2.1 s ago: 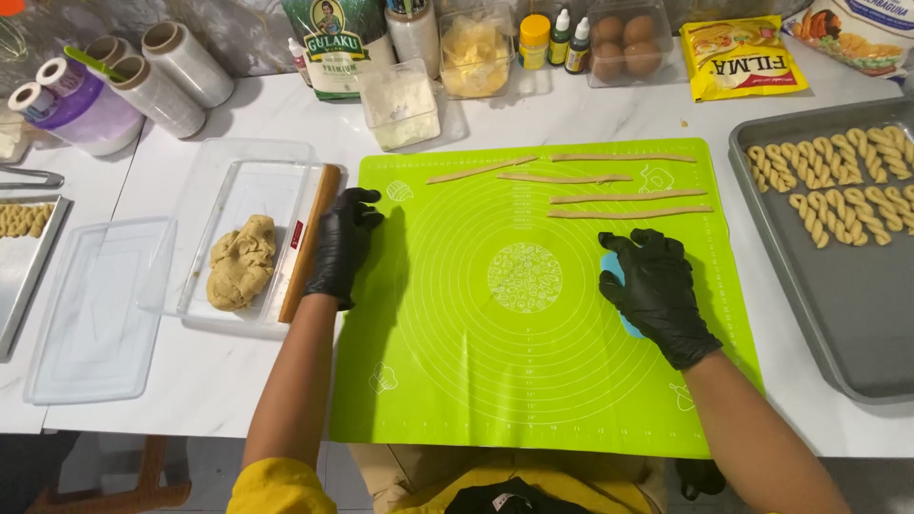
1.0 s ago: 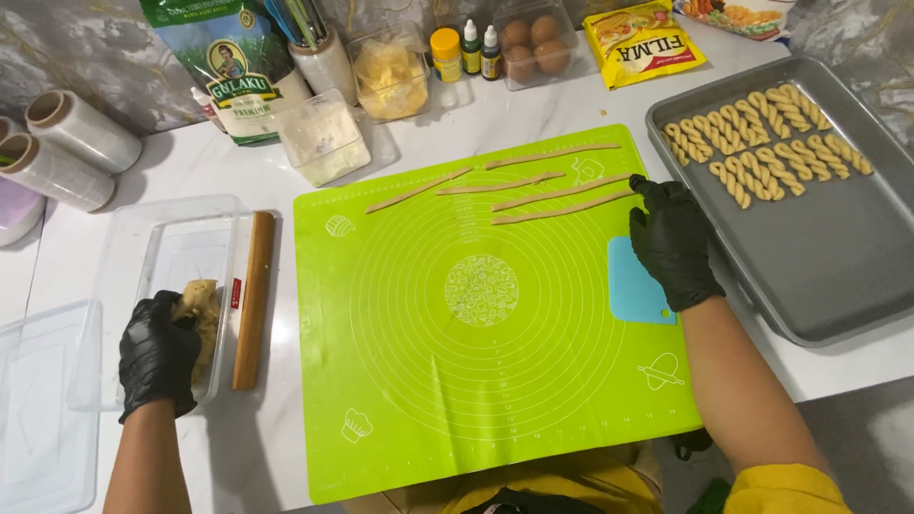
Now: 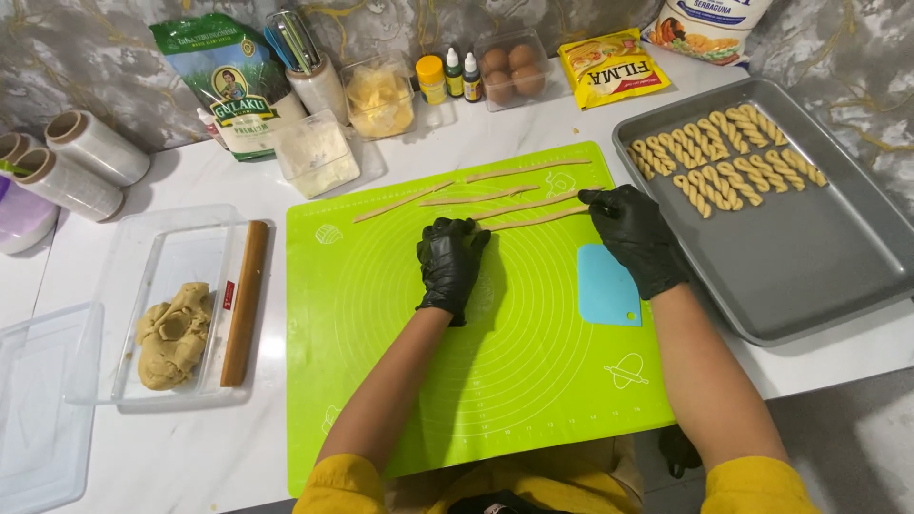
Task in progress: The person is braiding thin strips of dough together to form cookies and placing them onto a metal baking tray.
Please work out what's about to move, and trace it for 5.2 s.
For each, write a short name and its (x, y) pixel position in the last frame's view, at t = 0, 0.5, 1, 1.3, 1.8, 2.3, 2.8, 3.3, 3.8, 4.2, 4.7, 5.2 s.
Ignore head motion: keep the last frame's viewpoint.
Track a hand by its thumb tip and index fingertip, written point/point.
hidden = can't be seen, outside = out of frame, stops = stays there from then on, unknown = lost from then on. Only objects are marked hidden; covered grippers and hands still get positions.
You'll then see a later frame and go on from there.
thin dough strip: (536, 221) (500, 235) (456, 293) stops
left hand: (485, 236)/(470, 225) (445, 215)/(434, 200) (398, 307)/(390, 290) (394, 307)/(395, 296) (395, 306)/(395, 296) (404, 304)/(407, 296) (413, 307)/(413, 296) (422, 302)/(422, 292) (429, 303)/(431, 293) (433, 302)/(433, 290) (440, 299)/(439, 290) (442, 299)/(442, 287)
right hand: (586, 203)/(590, 192) (547, 218)/(544, 202) (523, 278)/(515, 265) (521, 274)/(513, 267) (519, 279)/(512, 270) (512, 282)/(507, 271) (509, 288)/(500, 270) (500, 284)/(494, 275) (493, 288)/(493, 279) (483, 287)/(483, 275) (473, 290)/(473, 279) (468, 291)/(466, 279)

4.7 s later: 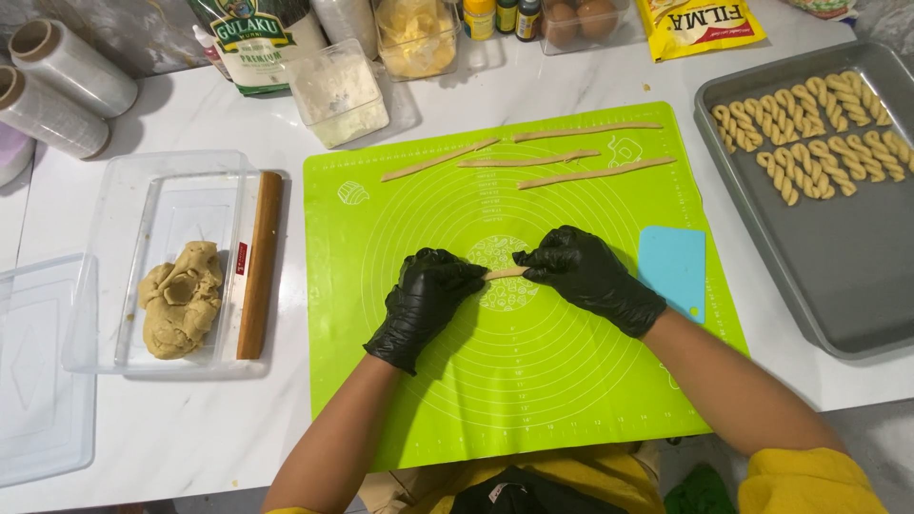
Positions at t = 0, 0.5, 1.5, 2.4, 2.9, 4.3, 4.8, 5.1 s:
thin dough strip: (503, 273) (502, 272) (494, 274) (506, 274) (509, 270) (530, 272) stops
left hand: (485, 283)/(485, 272) (489, 284)/(489, 270) (486, 282)/(486, 269) (504, 284)/(504, 270) (500, 298)/(503, 284) (518, 281)/(518, 268) (525, 281)/(515, 267) (531, 288)/(525, 269)
right hand: (523, 275)/(523, 261) (517, 275)/(514, 262) (503, 277)/(502, 266) (511, 277)/(512, 266) (529, 280)/(512, 274) (553, 271)/(548, 262) (543, 272)/(544, 263) (537, 273)/(538, 264)

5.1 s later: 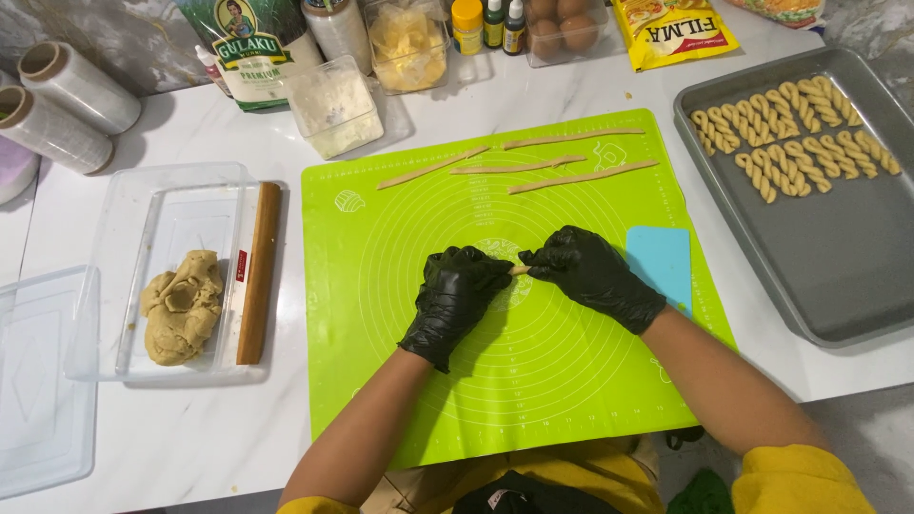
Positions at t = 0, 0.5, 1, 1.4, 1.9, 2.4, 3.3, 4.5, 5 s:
thin dough strip: (518, 270) (515, 271) (512, 273) (494, 276) (494, 274) (494, 275) hidden hidden hidden
left hand: (523, 286)/(516, 268) (505, 288)/(527, 272) (489, 287)/(495, 269) (452, 293)/(455, 276) (467, 286)/(467, 275) (478, 285)/(477, 272) (498, 314)/(492, 267) (502, 324)/(496, 268) (500, 288)/(499, 239)
right hand: (529, 272)/(530, 264) (534, 272)/(532, 260) (540, 273)/(538, 263) (543, 270)/(539, 262) (528, 275)/(525, 265) (512, 275)/(510, 265) (502, 310)/(494, 269) (502, 331)/(494, 277) (501, 291)/(495, 240)

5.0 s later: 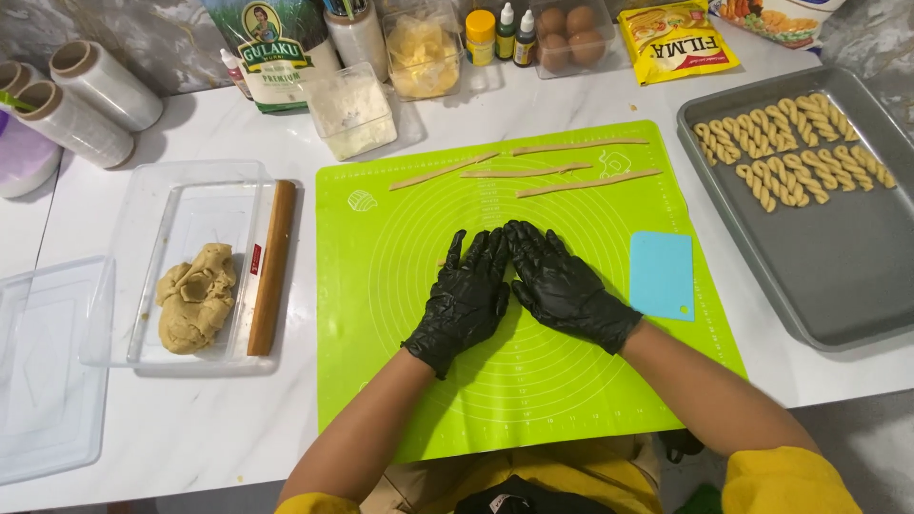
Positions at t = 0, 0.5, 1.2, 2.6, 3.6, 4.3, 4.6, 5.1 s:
left hand: (509, 286)/(510, 238) (507, 294)/(519, 265) (510, 298)/(519, 265) (510, 286)/(511, 244) (487, 289)/(475, 237) (490, 287)/(484, 238) (494, 286)/(491, 242) (496, 281)/(496, 240)
right hand: (510, 289)/(505, 239) (525, 300)/(515, 258) (522, 305)/(515, 260) (515, 288)/(510, 243) (526, 290)/(521, 240) (514, 291)/(517, 235) (509, 300)/(514, 240) (509, 298)/(508, 240)

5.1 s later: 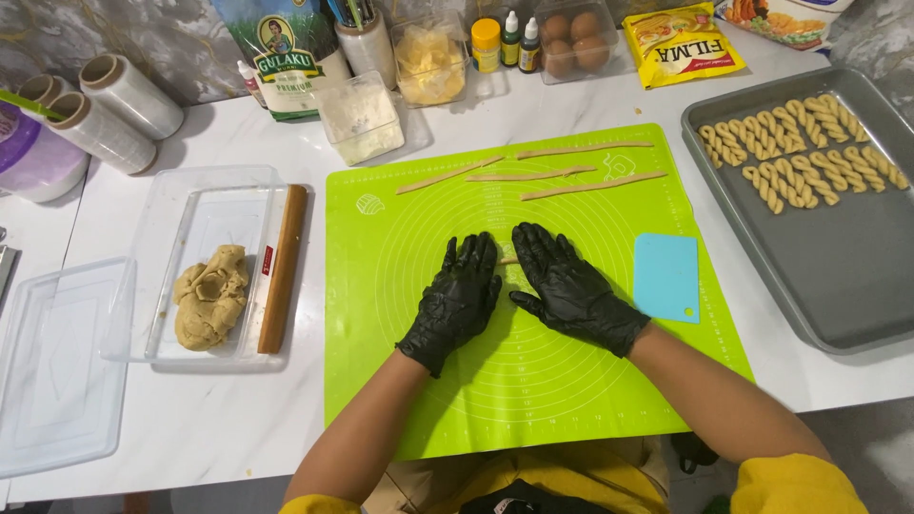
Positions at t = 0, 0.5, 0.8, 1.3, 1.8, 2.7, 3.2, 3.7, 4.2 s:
left hand: (499, 281)/(498, 242) (497, 299)/(495, 257) (480, 291)/(487, 239) (473, 297)/(475, 244) (484, 308)/(477, 257) (469, 309)/(477, 252) (474, 315)/(468, 265) (495, 317)/(462, 267) (481, 325)/(477, 271)
right hand: (511, 298)/(510, 242) (518, 310)/(513, 258) (518, 290)/(512, 244) (518, 296)/(512, 252) (514, 278)/(509, 240) (523, 287)/(523, 240) (538, 284)/(540, 243) (538, 291)/(540, 251) (535, 286)/(529, 241)

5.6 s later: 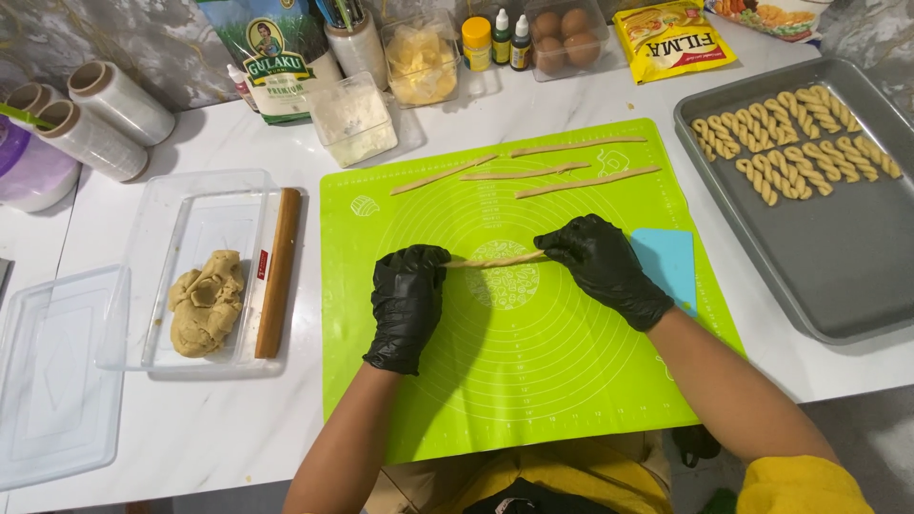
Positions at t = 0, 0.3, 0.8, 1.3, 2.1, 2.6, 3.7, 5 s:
thin dough strip: (494, 263) (498, 259) (493, 259) (493, 260) (498, 264) (503, 291) (520, 304) (521, 296)
left hand: (440, 271)/(444, 254) (437, 276)/(443, 252) (433, 266)/(438, 250) (434, 274)/(440, 262) (472, 265)/(464, 243) (500, 291)/(472, 225) (527, 315)/(514, 266) (531, 313)/(515, 296)
right hand: (544, 251)/(538, 242) (550, 247)/(542, 237) (544, 248)/(544, 239) (548, 251)/(541, 242) (527, 253)/(527, 235) (515, 293)/(510, 274) (521, 287)/(520, 284) (517, 283)/(526, 279)

